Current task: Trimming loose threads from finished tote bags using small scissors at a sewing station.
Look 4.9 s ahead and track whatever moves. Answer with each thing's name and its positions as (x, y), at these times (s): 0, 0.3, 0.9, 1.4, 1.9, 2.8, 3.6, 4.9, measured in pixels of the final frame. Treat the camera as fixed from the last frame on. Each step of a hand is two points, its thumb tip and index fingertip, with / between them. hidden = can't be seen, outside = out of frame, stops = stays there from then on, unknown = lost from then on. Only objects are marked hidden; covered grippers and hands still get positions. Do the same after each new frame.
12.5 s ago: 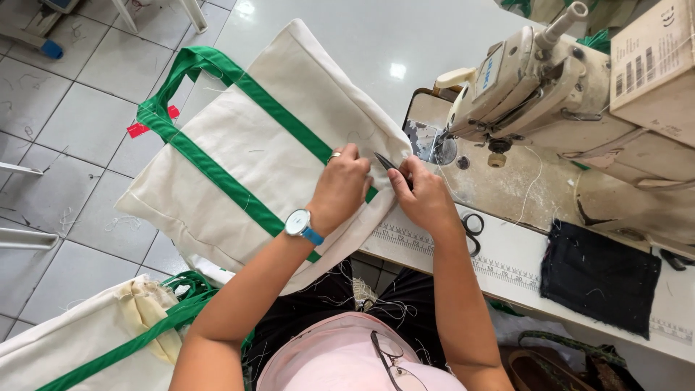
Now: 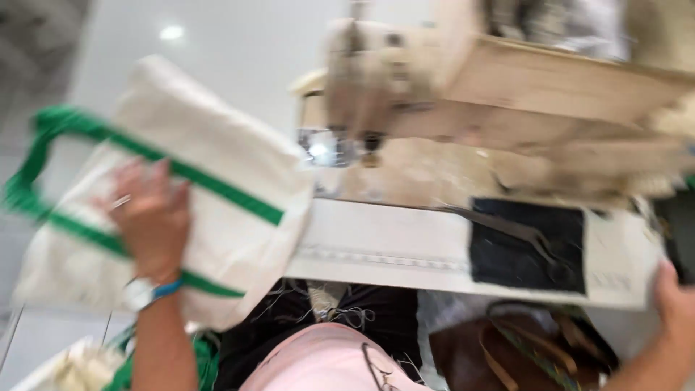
white tote bag with green handles: (174, 195) (139, 234) (32, 269) outside (135, 259) (150, 263) (148, 255) (109, 262)
left hand: (180, 191)/(168, 167) (297, 235)/(270, 198) unknown
right hand: (667, 260)/(685, 279) (571, 265)/(579, 264) (459, 227)/(463, 225) (455, 227)/(456, 222) (446, 222)/(446, 218) (438, 226)/(439, 224) (442, 227)/(441, 224) (443, 229)/(444, 223)

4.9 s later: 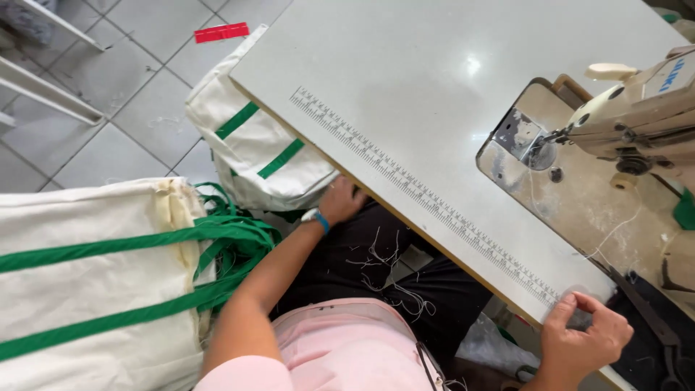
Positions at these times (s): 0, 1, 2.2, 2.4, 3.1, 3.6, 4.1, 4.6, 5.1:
white tote bag with green handles: (258, 139) (265, 164) stops
white tote bag with green handles: (98, 285) (31, 333) (337, 144) (408, 100) (403, 112) (396, 112) (396, 112) (397, 120) (394, 120)
black metal scissors: (649, 315) (649, 315) (649, 315) (649, 315) (649, 315) (649, 315) (644, 308) (635, 306) (491, 236)
left hand: (369, 201)/(353, 199) (172, 236)/(157, 217) unknown
right hand: (574, 299)/(578, 294) (572, 277)/(582, 285) (563, 291)/(570, 287) (553, 304)/(553, 279) (474, 224)/(495, 196) (624, 304)/(650, 294) (641, 322)/(662, 302) (617, 309)/(613, 280) (425, 237)/(454, 238)

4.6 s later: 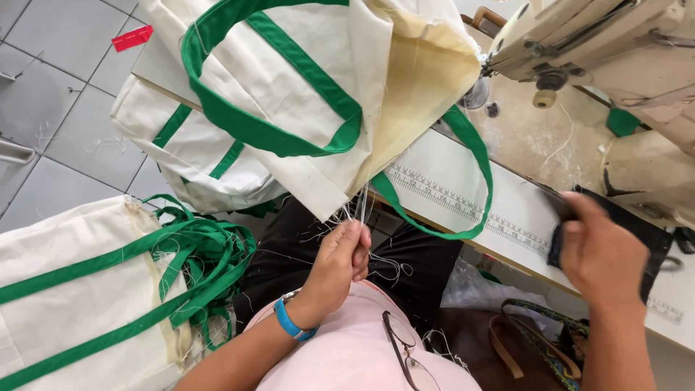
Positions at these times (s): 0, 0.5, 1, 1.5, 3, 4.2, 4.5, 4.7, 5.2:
white tote bag with green handles: (320, 81) (317, 82) (316, 73) (316, 73) (312, 81) (272, 58) (263, 59) (262, 59) (274, 55)
black metal scissors: (586, 219) (432, 181) (438, 173) (581, 215) (638, 226) (638, 226) (638, 226) (638, 226) (622, 222)
left hand: (358, 224)/(365, 247) (362, 243)/(363, 269) (342, 278)/(321, 296) unknown
right hand: (572, 227)/(565, 201) (375, 197)/(403, 192) (365, 211)/(389, 197) (555, 207)/(539, 187) (425, 198)/(417, 186) (396, 66)/(387, 58) (388, 90)/(381, 78) (395, 94)/(388, 76) (574, 200)/(585, 179)

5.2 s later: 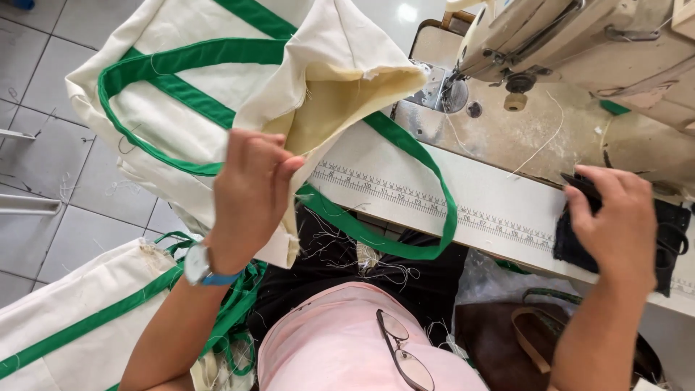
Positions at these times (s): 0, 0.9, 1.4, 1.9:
white tote bag with green handles: (239, 103) (230, 109) (224, 126) (228, 126)
black metal scissors: (619, 212) (367, 209) (345, 223) hidden
left hand: (297, 162)/(283, 163) (259, 204)/(250, 212) (245, 220)/(240, 222) (117, 182)/(63, 146)
right hand: (569, 192)/(577, 169) (319, 207)/(338, 198) (296, 223)/(312, 221) (593, 205)/(588, 185)

